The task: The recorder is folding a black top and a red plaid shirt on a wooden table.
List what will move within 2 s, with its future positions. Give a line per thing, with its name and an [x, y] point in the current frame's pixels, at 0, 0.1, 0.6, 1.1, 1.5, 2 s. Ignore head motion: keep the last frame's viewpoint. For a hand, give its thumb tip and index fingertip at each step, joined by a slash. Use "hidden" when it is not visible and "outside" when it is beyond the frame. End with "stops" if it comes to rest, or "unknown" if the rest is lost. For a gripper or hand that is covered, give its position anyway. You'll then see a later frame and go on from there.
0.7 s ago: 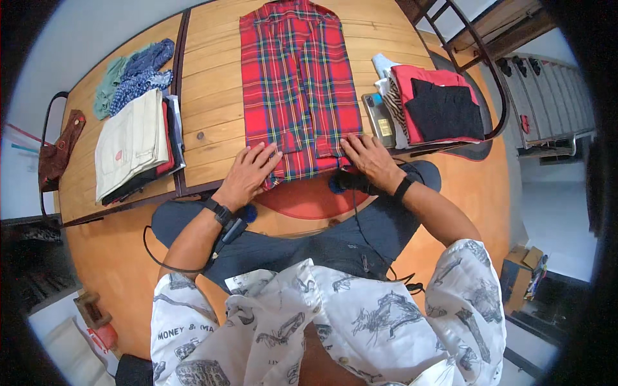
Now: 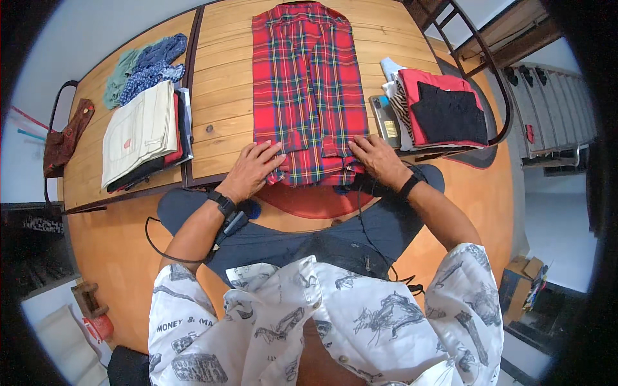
red plaid shirt: [309, 93] [309, 93] [303, 107] [296, 104] stops
left hand: [262, 174]/[283, 155] [261, 173]/[282, 156] [255, 185]/[270, 168] [247, 110]/[238, 104] [239, 120]/[235, 118] [236, 129]/[242, 132]
right hand: [363, 157]/[353, 141] [363, 158]/[352, 144] [366, 173]/[352, 164] [346, 114]/[346, 109] [345, 115]/[354, 113] [346, 120]/[350, 122]

